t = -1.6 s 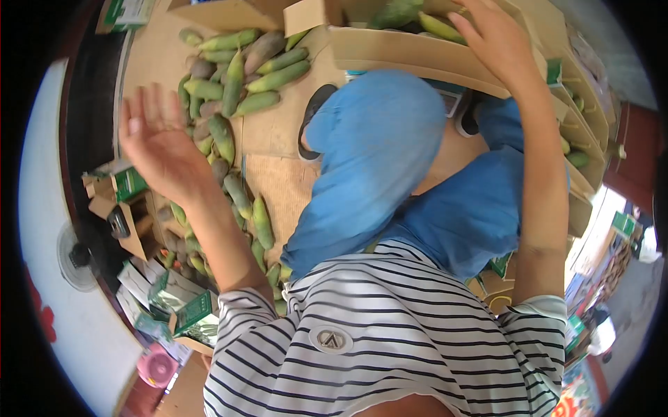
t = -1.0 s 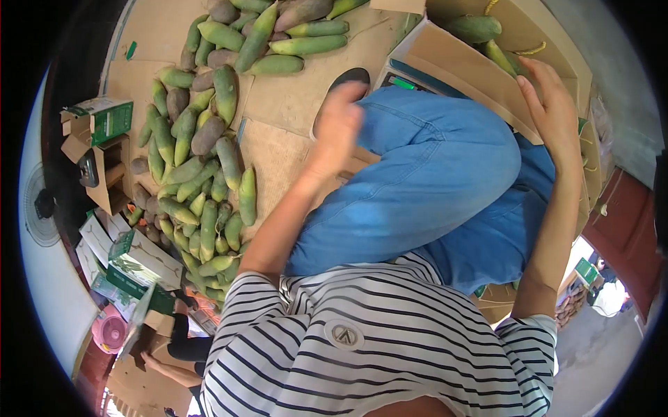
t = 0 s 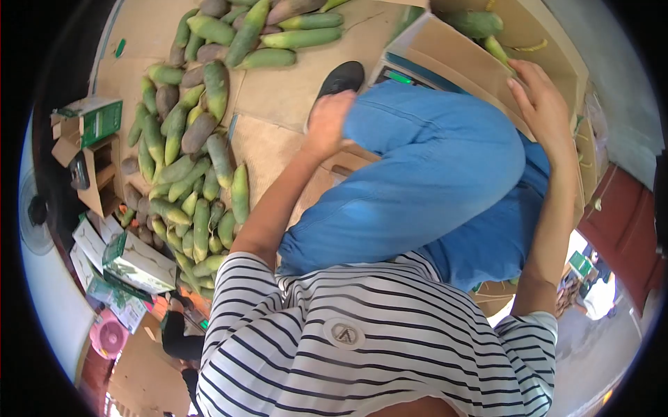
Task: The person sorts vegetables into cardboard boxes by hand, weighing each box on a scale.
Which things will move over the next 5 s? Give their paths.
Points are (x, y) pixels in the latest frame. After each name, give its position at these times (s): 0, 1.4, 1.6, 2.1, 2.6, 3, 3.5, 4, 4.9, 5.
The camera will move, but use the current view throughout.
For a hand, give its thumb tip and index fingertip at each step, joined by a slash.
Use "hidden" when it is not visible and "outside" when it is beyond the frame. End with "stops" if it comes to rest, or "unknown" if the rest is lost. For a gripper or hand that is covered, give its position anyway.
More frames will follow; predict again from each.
empty green cardboard box: hidden hidden hidden hidden hidden hidden hidden outside (628, 249) (647, 234)
left hand: (355, 135)/(351, 96) (340, 89)/(344, 48) (360, 92)/(359, 50) (407, 105)/(411, 70) (444, 136)/(443, 102) (459, 145)/(457, 112) (442, 150)/(433, 124) (600, 170)/(623, 145) (516, 112)/(520, 86) (520, 109)/(526, 88)
right hand: (514, 81)/(514, 64) (507, 148)/(516, 145) (468, 165)/(472, 147) (546, 185)/(557, 164) (547, 176)/(552, 175) (544, 172)/(545, 165) (561, 220)/(574, 206) (596, 320)/(615, 318) (631, 271)/(626, 266) (648, 265)/(645, 257)

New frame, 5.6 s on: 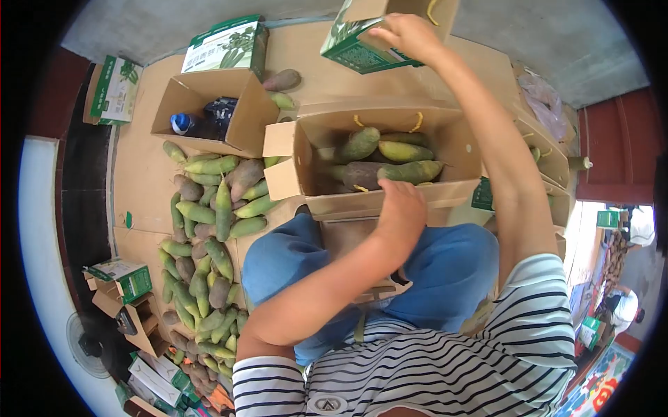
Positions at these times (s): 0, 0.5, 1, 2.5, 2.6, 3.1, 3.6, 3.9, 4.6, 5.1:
cardboard box of radishes: (381, 162) (381, 162) (381, 162) (370, 163) (371, 165) (370, 164) (365, 164) (366, 162) (381, 160) (381, 160)
empty green cardboard box: (386, 31) (327, 54) (312, 58) (328, 64) stops
purple radish: (245, 177) (245, 177) (245, 177) (254, 204) (235, 221) (184, 258) stops
long green radish: hidden (276, 145) (276, 145) (276, 145) (276, 145) (277, 145) (261, 193) (264, 205) stops
left hand: (408, 206)/(407, 192) (404, 231)/(400, 213) (410, 244)/(411, 220) (243, 215)/(232, 196) (227, 224)/(217, 210) (268, 172)/(258, 173) (243, 221)/(239, 223) (221, 249)/(216, 249) (275, 292)/(263, 266) (388, 303)/(396, 276)
right hand: (372, 32)/(388, 31) (325, 85)/(327, 81) (308, 82)/(312, 78) (336, 123)/(342, 113) (336, 124)/(342, 113) (336, 124)/(341, 114) (337, 123)/(344, 112) (336, 124)/(344, 112) (520, 157)/(534, 141) (553, 235)/(555, 226)

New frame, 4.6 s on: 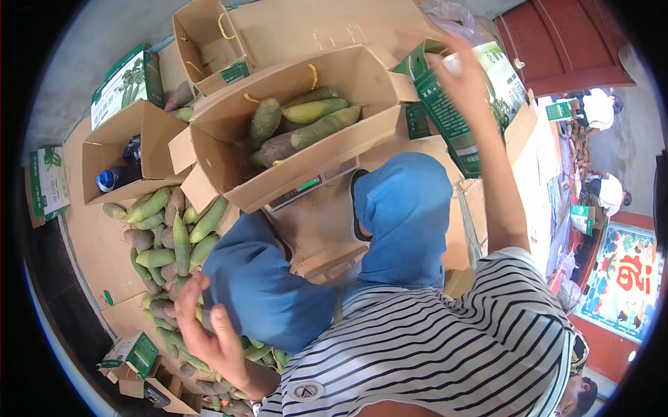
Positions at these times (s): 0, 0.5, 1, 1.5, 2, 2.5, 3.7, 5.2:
empty green cardboard box: (475, 104) (474, 99) outside (266, 17) (260, 31) hidden (275, 32) (275, 32)
empty green cardboard box: hidden hidden hidden hidden hidden hidden (482, 233) (503, 205)
left hand: (216, 304)/(196, 282) (335, 270)/(324, 238) (310, 248)/(293, 231) (307, 251)/(291, 229) (308, 248)/(292, 239) (304, 250)/(289, 236) (300, 169)/(290, 155) (297, 165)/(290, 154)
right hand: (432, 63)/(441, 42) (504, 134)/(503, 125) outside (249, 54)/(259, 50) (249, 53)/(251, 42) (385, 138)/(373, 128) (497, 211)/(522, 203) (510, 233)/(506, 225)

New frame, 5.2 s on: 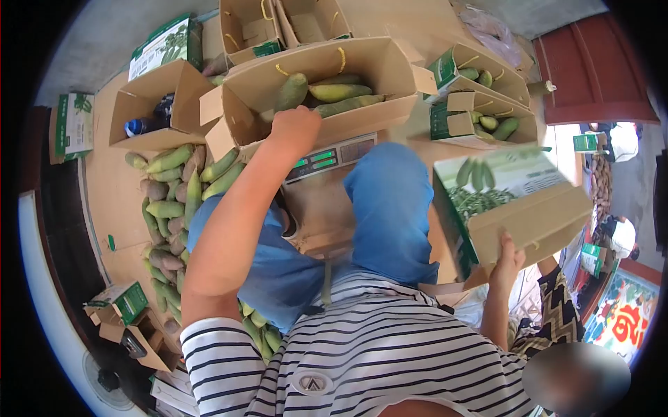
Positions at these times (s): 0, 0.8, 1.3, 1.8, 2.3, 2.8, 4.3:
empty green cardboard box: (506, 208) outside (379, 21) stops
cardboard box of radishes: (475, 75) (475, 75) (475, 75) (477, 104) (493, 195) (494, 213) (483, 237)
left hand: (311, 133)/(306, 122) (303, 133)/(310, 121) (308, 131)/(311, 122) (306, 131)/(313, 120) (317, 132)/(317, 119) (315, 132)/(316, 119) (297, 141)/(294, 127)
right hand: (508, 234)/(505, 227) (381, 4)/(388, 5) (430, 43)/(427, 34) (486, 132)/(486, 131) (502, 234)/(501, 235) (501, 250)/(499, 247) (512, 219)/(515, 215)

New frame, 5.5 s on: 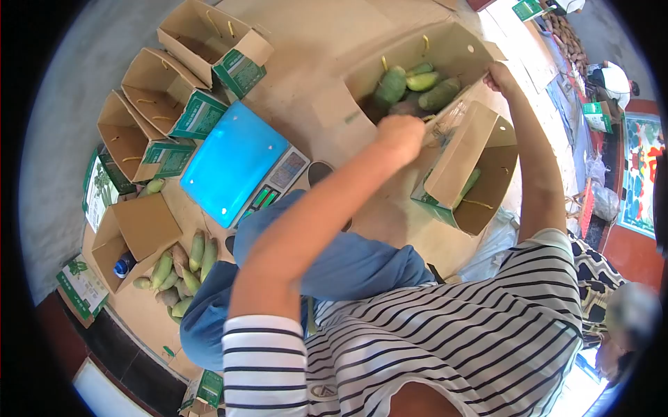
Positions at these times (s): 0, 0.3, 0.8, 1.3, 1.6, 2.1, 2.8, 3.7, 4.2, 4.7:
cardboard box of radishes: (417, 85) (443, 110) (427, 151) stops
green cardboard box with yellow handles: hidden hidden hidden hidden hidden (544, 198) (277, 160) (188, 188) (181, 191) (184, 195)
left hand: (408, 142)/(412, 139) (415, 193)/(424, 185) (249, 233)/(246, 223) (227, 239)/(219, 231) (232, 246)/(232, 237) (236, 250)/(232, 245) (217, 264)/(208, 258) (213, 269)/(212, 260) (205, 268)/(200, 262) (173, 246)/(163, 234)
right hand: (481, 67)/(480, 72) (476, 114)/(488, 111) (475, 144)/(478, 121) (432, 254)/(423, 236) (459, 340)/(458, 353) (587, 176)/(623, 165) outside (168, 211)/(158, 168) (178, 191)/(168, 166) (234, 200)/(207, 186)

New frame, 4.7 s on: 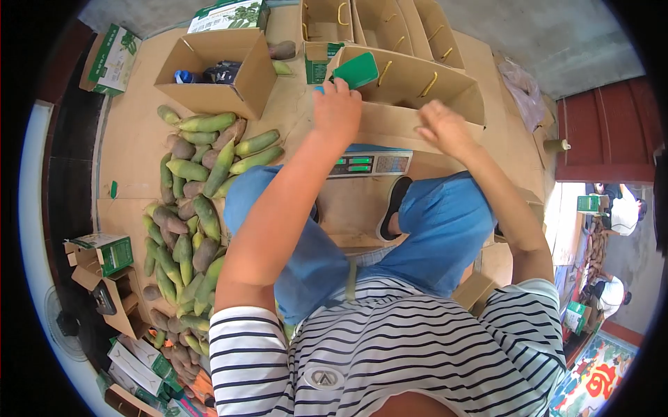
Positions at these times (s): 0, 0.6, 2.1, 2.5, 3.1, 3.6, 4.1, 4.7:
green cardboard box with yellow handles: (405, 99) (385, 100) (388, 95) (388, 95) (392, 96) (422, 107) stops
empty green cardboard box: hidden hidden hidden hidden (550, 213) (550, 213) (502, 145) (494, 141)
green radish: hidden hidden (340, 52) (380, 104) hidden hidden hidden hidden
green radish: hidden hidden hidden hidden (238, 257) (246, 260) (401, 52) (423, 101)
left hand: (346, 109)/(349, 93) (330, 122)/(317, 121) (368, 86)/(338, 59) (374, 101)/(370, 81) (255, 278)/(247, 268) (259, 272)/(240, 261) (404, 83)/(389, 37) (437, 186)/(449, 161)
right hand: (421, 140)/(419, 114) (403, 128)/(398, 115) (398, 116)/(397, 116) (400, 119)/(397, 119) (396, 123)/(396, 112) (550, 147)/(564, 142) (480, 155)/(487, 153) (476, 153)/(479, 159)

